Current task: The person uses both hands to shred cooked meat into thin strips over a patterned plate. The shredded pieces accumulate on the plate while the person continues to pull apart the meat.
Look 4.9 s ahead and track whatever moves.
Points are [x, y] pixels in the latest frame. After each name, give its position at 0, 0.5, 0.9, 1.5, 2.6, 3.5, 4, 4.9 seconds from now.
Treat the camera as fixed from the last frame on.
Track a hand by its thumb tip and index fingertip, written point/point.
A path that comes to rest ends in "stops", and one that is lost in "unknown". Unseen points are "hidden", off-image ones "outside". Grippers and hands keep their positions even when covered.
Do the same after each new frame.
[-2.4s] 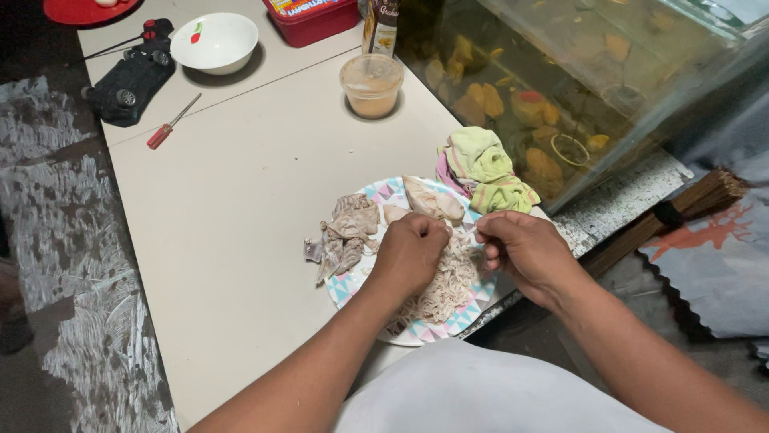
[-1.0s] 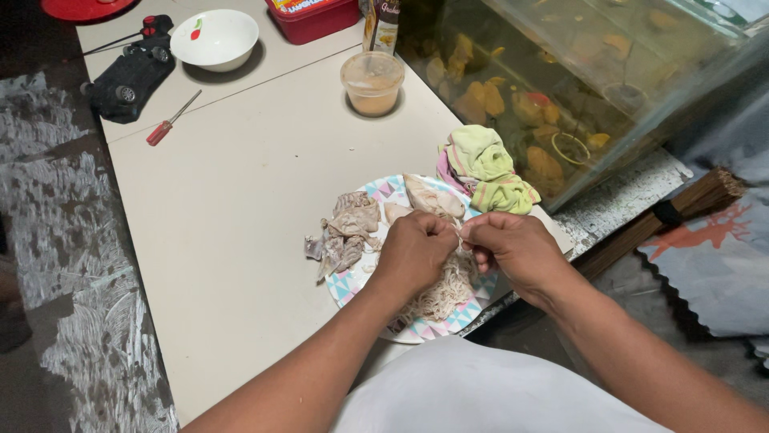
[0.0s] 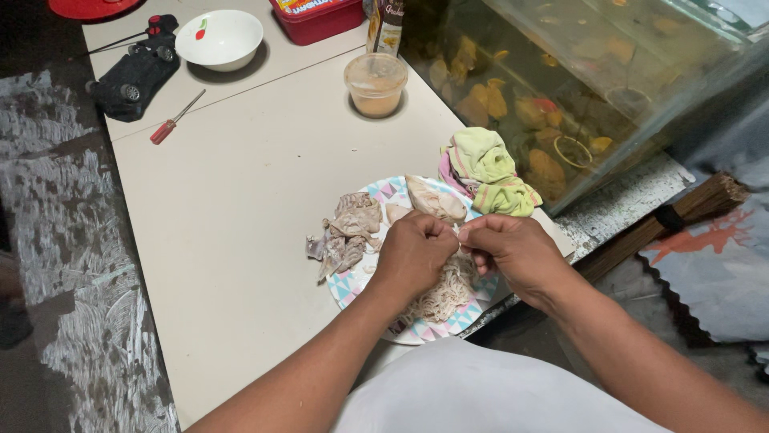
pale cooked chicken piece: [399, 214] [399, 214] [399, 214] [430, 231] [464, 226] [451, 226] [490, 225] [460, 232]
left hand: [454, 238]/[445, 243] [431, 245]/[430, 244] [446, 292]/[441, 281] [415, 250]/[412, 253] [452, 230]/[449, 220] [439, 219]/[441, 217] [419, 226]/[414, 221] [454, 223]/[461, 223]
right hand: [465, 235]/[462, 242] [463, 245]/[461, 249] [451, 234]/[454, 241] [438, 248]/[445, 226] [464, 231]/[457, 237] [471, 228]/[462, 227] [487, 220]/[494, 210] [472, 216]/[467, 205]

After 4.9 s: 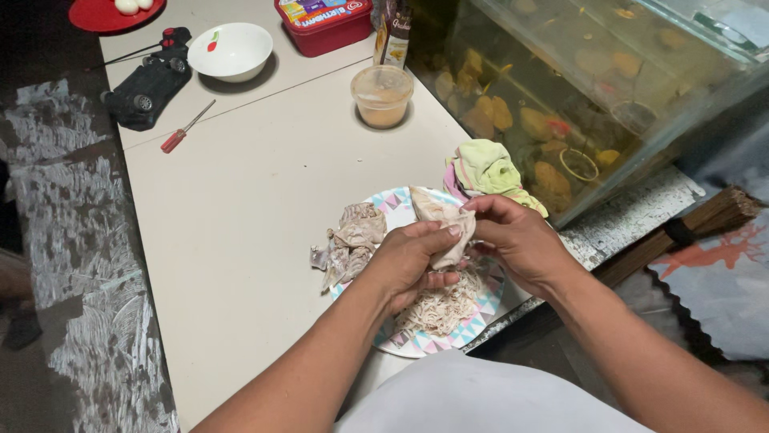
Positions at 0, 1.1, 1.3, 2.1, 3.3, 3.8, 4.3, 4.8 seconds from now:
left hand: [454, 232]/[461, 232] [443, 237]/[445, 236] [449, 242]/[451, 249] [460, 236]/[458, 246] [455, 241]/[453, 243] [464, 233]/[456, 246] [450, 237]/[446, 242] [455, 234]/[457, 241]
right hand: [472, 225]/[467, 215] [471, 233]/[465, 222] [467, 230]/[460, 229] [472, 230]/[468, 234] [480, 227]/[475, 226] [472, 233]/[469, 221] [478, 226]/[481, 214] [474, 234]/[472, 215]

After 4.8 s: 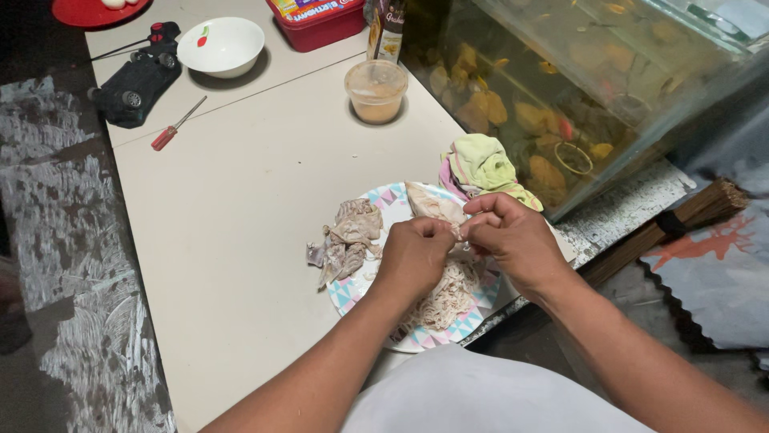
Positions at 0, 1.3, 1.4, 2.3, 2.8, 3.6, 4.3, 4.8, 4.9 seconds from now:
pale cooked chicken piece: [460, 241] [458, 240] [454, 243] [437, 244] [449, 242] [446, 245] [440, 243] [448, 235] [448, 237]
left hand: [451, 232]/[453, 239] [447, 232]/[448, 233] [444, 232]/[442, 237] [421, 232]/[426, 228] [445, 234]/[446, 240] [421, 227]/[421, 233] [421, 255]/[419, 264] [440, 239]/[427, 256] [442, 244]/[426, 258]
right hand: [470, 232]/[468, 212] [467, 235]/[459, 228] [466, 236]/[459, 232] [451, 230]/[448, 229] [460, 231]/[458, 233] [481, 229]/[478, 234] [459, 253]/[460, 256] [463, 244]/[461, 231] [463, 244]/[455, 222]

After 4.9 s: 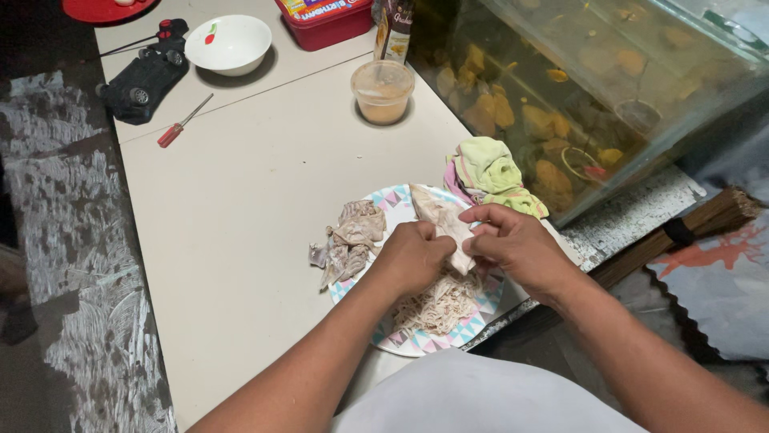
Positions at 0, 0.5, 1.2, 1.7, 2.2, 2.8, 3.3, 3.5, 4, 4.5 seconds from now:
pale cooked chicken piece: [455, 239] [470, 241] [475, 242] [468, 240] [472, 243] [466, 251] [480, 241] [469, 244] [471, 253] [479, 244]
left hand: [449, 246]/[432, 260] [445, 243]/[437, 262] [469, 249]/[469, 236] [457, 243]/[451, 254] [460, 246]/[453, 260] [460, 241]/[457, 250] [453, 232]/[452, 245] [455, 237]/[455, 245] [467, 240]/[458, 253] [447, 226]/[448, 239]
right hand: [470, 246]/[462, 224] [489, 241]/[485, 231] [480, 224]/[472, 232] [472, 242]/[477, 250] [482, 240]/[486, 246] [471, 240]/[471, 249] [493, 233]/[492, 240] [477, 237]/[477, 246] [475, 241]/[475, 251] [489, 237]/[486, 247]

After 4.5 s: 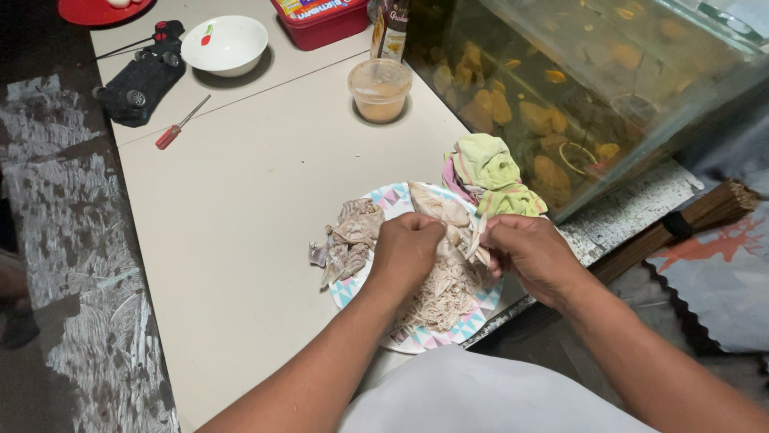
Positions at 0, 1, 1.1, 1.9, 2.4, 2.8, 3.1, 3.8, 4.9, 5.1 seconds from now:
left hand: [443, 225]/[445, 237] [458, 240]/[459, 248] [460, 240]/[460, 245] [455, 232]/[451, 244] [462, 238]/[459, 246] [455, 230]/[446, 240] [453, 230]/[440, 216] [452, 225]/[451, 240] [433, 225]/[429, 234] [453, 226]/[450, 228]
right hand: [485, 235]/[483, 245] [474, 236]/[473, 246] [477, 235]/[476, 244] [470, 236]/[467, 244] [473, 237]/[474, 247] [480, 233]/[477, 240] [481, 231]/[479, 236] [488, 233]/[487, 238] [483, 229]/[477, 231] [475, 230]/[470, 235]

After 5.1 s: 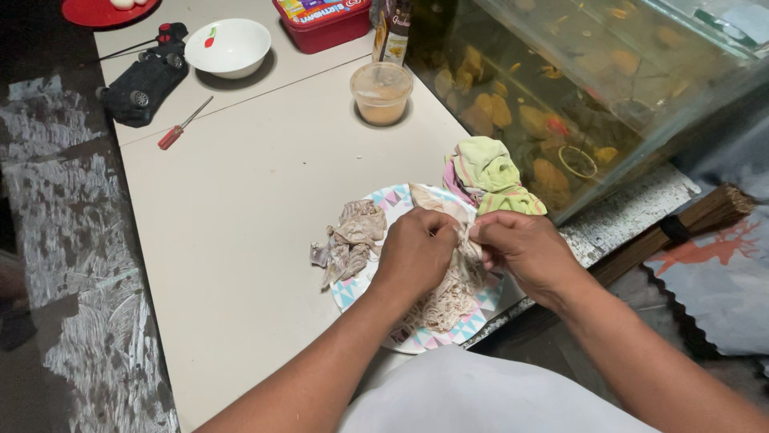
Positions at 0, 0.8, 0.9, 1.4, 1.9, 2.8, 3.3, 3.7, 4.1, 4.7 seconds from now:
left hand: [453, 226]/[451, 228] [447, 228]/[440, 234] [436, 226]/[431, 228] [458, 234]/[454, 241] [457, 239]/[454, 245] [451, 231]/[445, 233] [460, 233]/[450, 238] [450, 231]/[446, 239] [461, 226]/[454, 236] [453, 227]/[450, 236]

